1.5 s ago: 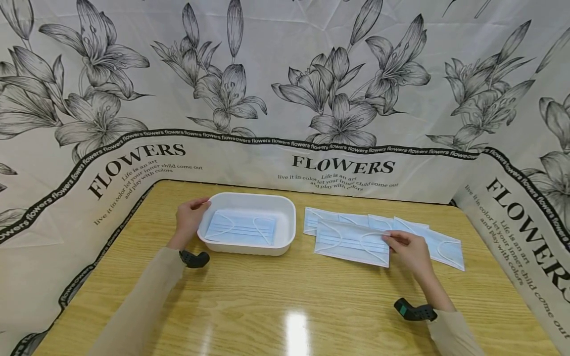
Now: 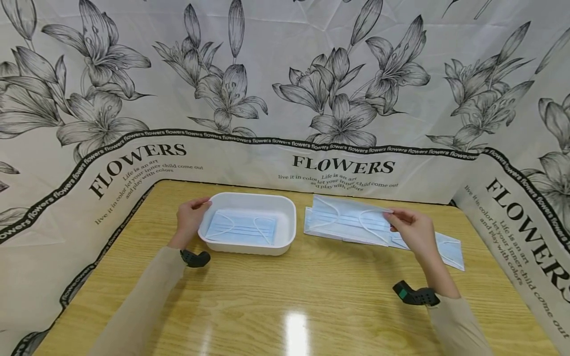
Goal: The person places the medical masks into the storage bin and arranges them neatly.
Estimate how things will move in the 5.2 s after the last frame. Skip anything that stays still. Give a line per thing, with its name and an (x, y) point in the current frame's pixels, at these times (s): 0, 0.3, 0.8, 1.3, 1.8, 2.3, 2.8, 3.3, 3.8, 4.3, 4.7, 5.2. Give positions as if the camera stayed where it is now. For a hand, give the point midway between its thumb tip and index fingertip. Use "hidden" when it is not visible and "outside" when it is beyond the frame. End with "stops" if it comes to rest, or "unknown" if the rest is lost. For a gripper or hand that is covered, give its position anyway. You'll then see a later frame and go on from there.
light blue medical mask: (351, 220) (346, 218) (332, 217) (316, 215) (300, 215) (283, 219) (269, 221) (255, 225) (245, 224) (243, 224) (240, 224) (239, 222)
right hand: (393, 211) (386, 208) (371, 206) (356, 205) (340, 207) (323, 208) (308, 208) (294, 208) (285, 209) (283, 208) stops

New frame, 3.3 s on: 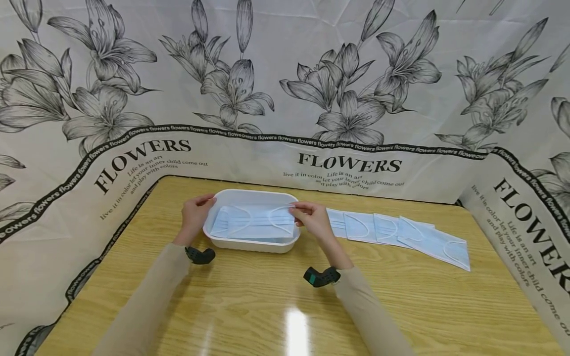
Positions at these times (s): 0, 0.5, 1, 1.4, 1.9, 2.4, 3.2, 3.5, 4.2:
light blue medical mask: (261, 222) (250, 222) (248, 222) (245, 221) (244, 219) (243, 222) stops
right hand: (299, 206) (291, 207) (288, 206) (287, 206) (284, 204) (282, 208) stops

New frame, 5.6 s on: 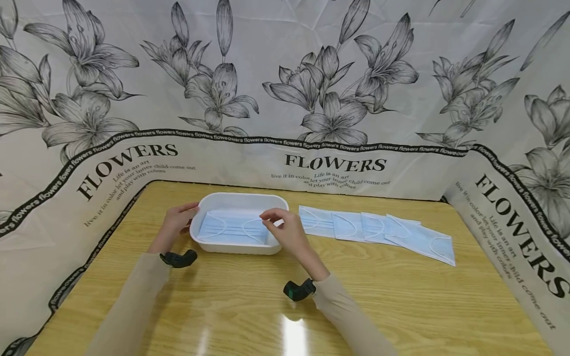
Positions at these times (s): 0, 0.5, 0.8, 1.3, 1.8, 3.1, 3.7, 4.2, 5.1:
right hand: (271, 218) (298, 220) (320, 220) (352, 222) (374, 228) (417, 230) (439, 231) (451, 230) (454, 233)

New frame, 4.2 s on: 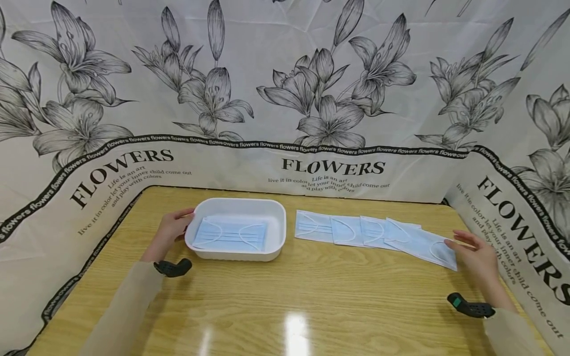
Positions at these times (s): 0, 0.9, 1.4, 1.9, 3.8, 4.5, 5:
light blue medical mask: (419, 243) (420, 244) (421, 244) (422, 246) (420, 233) (399, 231) (380, 229)
right hand: (452, 234) (456, 237) (455, 240) (464, 240) (464, 236) (442, 235) (420, 230)

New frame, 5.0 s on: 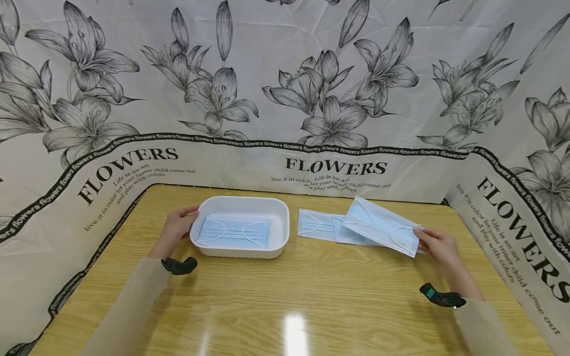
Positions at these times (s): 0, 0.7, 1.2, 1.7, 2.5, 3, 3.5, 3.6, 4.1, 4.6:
light blue medical mask: (383, 226) (360, 224) (352, 221) (339, 218) (314, 221) (299, 220) (285, 217) (282, 217) (264, 216) (250, 218)
right hand: (421, 229) (397, 225) (391, 222) (377, 219) (350, 220) (337, 218) (324, 213) (321, 213) (304, 209) (288, 208)

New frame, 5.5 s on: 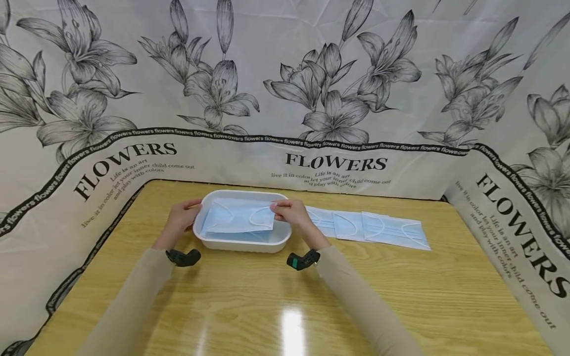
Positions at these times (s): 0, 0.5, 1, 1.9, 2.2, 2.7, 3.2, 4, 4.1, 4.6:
right hand: (280, 205) (276, 206) (272, 206) (273, 210) (273, 212) (271, 214) (272, 212) (270, 215) (270, 216) (279, 217)

